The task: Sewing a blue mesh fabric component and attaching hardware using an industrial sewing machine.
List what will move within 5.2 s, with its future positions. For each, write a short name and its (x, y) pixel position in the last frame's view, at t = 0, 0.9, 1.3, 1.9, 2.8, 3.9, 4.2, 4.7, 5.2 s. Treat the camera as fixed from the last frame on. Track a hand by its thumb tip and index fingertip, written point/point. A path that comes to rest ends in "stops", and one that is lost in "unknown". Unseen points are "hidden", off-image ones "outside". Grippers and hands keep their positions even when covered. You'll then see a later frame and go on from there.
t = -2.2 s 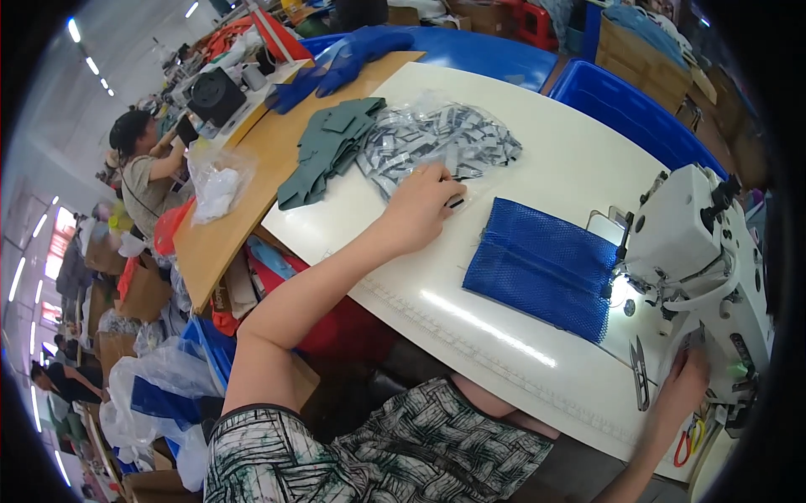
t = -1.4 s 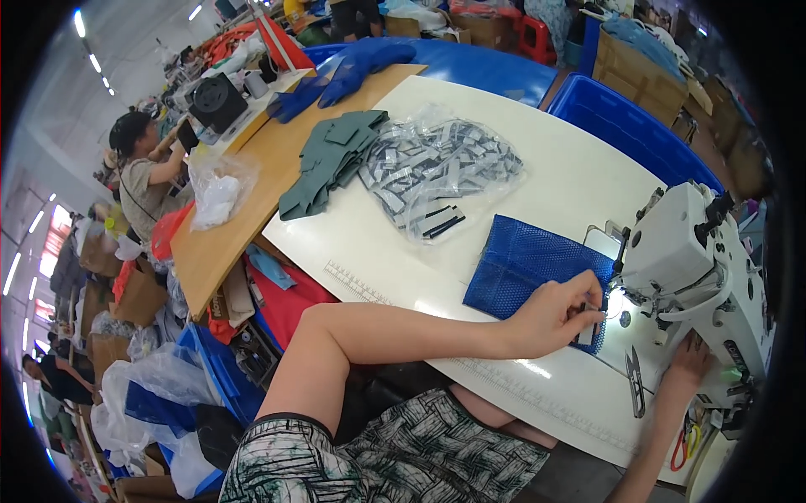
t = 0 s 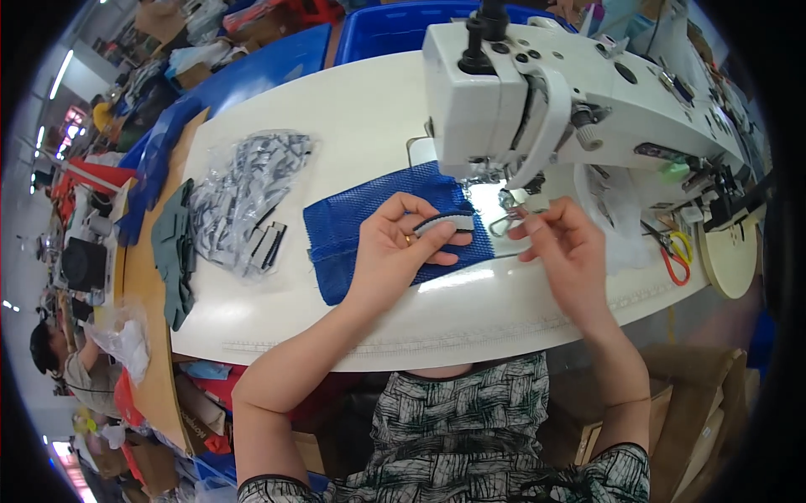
blue mesh fabric piece: (353, 226) (353, 226) (353, 226) (353, 226) (353, 226) (372, 223) (366, 220) (364, 217) (375, 222)
grey and black webbing strip: (445, 224) (446, 232) (468, 247) (471, 254) (461, 246) (534, 249) hidden hidden hidden
metal carabiner clip: (506, 224) (472, 238) (484, 252) (460, 246) (428, 251) (506, 259) hidden hidden hidden
left hand: (447, 226)/(436, 213) (455, 235)/(450, 226) (475, 258)/(465, 253) (468, 256)/(474, 241) (465, 253)/(464, 234) (444, 224)/(460, 214) (439, 225)/(439, 217) (435, 217)/(437, 212) (460, 231)/(460, 208)
right hand: (529, 218)/(524, 218) (471, 248)/(474, 238) (483, 259)/(490, 251) (480, 252)/(489, 244) (479, 255)/(484, 250) (544, 250)/(549, 250) (528, 203)/(522, 210) (505, 222)/(517, 217) (469, 217)/(493, 222)

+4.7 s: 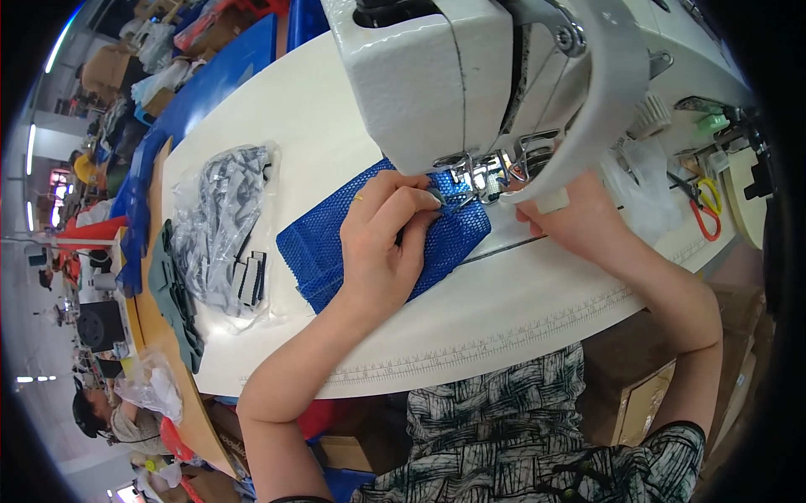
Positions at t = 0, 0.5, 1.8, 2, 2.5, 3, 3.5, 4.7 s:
blue mesh fabric piece: (340, 231) (354, 236) (343, 279) (343, 275) (344, 272) (342, 275) (345, 279) (336, 288)
left hand: (426, 208)/(427, 205) (458, 220)/(453, 194) (443, 284)/(446, 261) (447, 285)/(446, 263) (470, 330)/(447, 260) (445, 273)/(445, 261) (438, 273)/(463, 255) (448, 280)/(443, 267)
right hand: (511, 198)/(525, 189) (467, 199)/(498, 196) (477, 257)/(488, 255) (478, 253)/(489, 250) (488, 250)/(489, 243) (492, 269)/(496, 271) (478, 294)/(478, 294) (485, 284)/(489, 275)

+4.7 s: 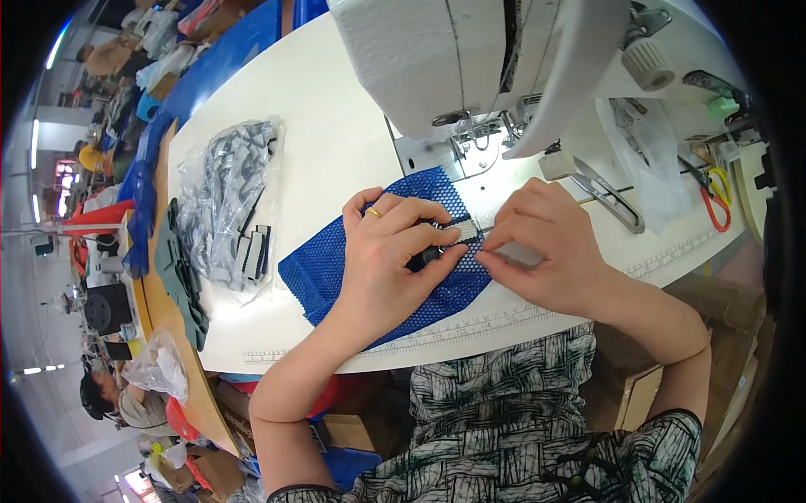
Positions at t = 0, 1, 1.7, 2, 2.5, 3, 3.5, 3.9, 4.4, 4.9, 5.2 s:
blue mesh fabric piece: (340, 262) (342, 256) (340, 257) (341, 260) (345, 258) (345, 256) (347, 256) (345, 255) (348, 214) (345, 197) (343, 197)
grey and black webbing strip: (461, 233) (462, 232) (463, 231) (460, 228) (462, 227) (464, 228) (460, 229) (461, 227) (466, 179) hidden hidden
left hand: (452, 253)/(447, 240) (456, 251)/(452, 243) (455, 254)/(452, 240) (455, 251)/(453, 241) (462, 249)/(454, 241) (462, 250)/(455, 246) (462, 248)/(453, 246) (460, 247)/(451, 244) (467, 198)/(456, 195) (460, 186)/(452, 180) (460, 186)/(451, 182)
right hand: (490, 258)/(494, 249) (485, 259)/(506, 250) (493, 253)/(496, 234) (498, 253)/(512, 249) (498, 252)/(512, 250) (498, 252)/(511, 248) (494, 249)/(491, 237) (494, 248)/(491, 236) (497, 201)/(507, 189) (487, 180)/(514, 183) (495, 186)/(509, 180)

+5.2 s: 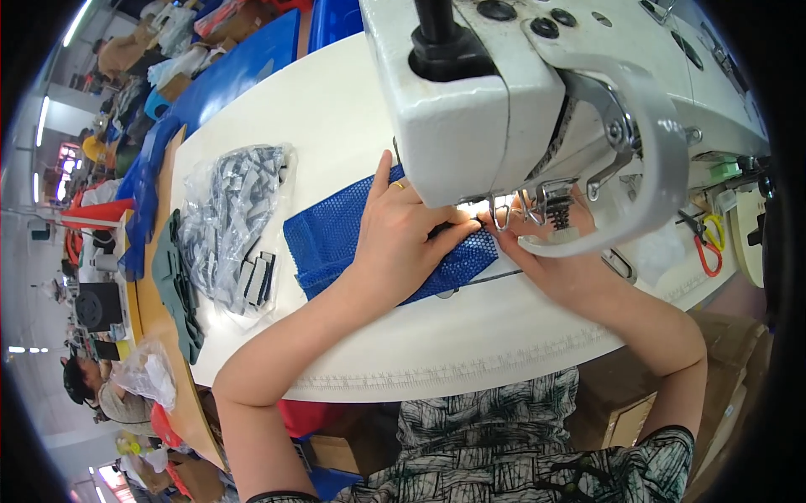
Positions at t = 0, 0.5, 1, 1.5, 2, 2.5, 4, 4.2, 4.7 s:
left hand: (464, 231)/(455, 226) (466, 226)/(455, 219) (466, 229)/(456, 223) (468, 227)/(457, 219) (465, 221)/(456, 215) (464, 226)/(457, 220) (459, 220)/(453, 212) (454, 215)/(448, 208) (457, 217)/(444, 207)
right hand: (497, 233)/(511, 227) (512, 263)/(493, 247) (515, 260)/(494, 247) (511, 254)/(496, 239) (540, 196)/(541, 170) (542, 188)/(538, 171) (523, 216)/(522, 195) (545, 188)/(543, 174) (546, 182)/(548, 165)

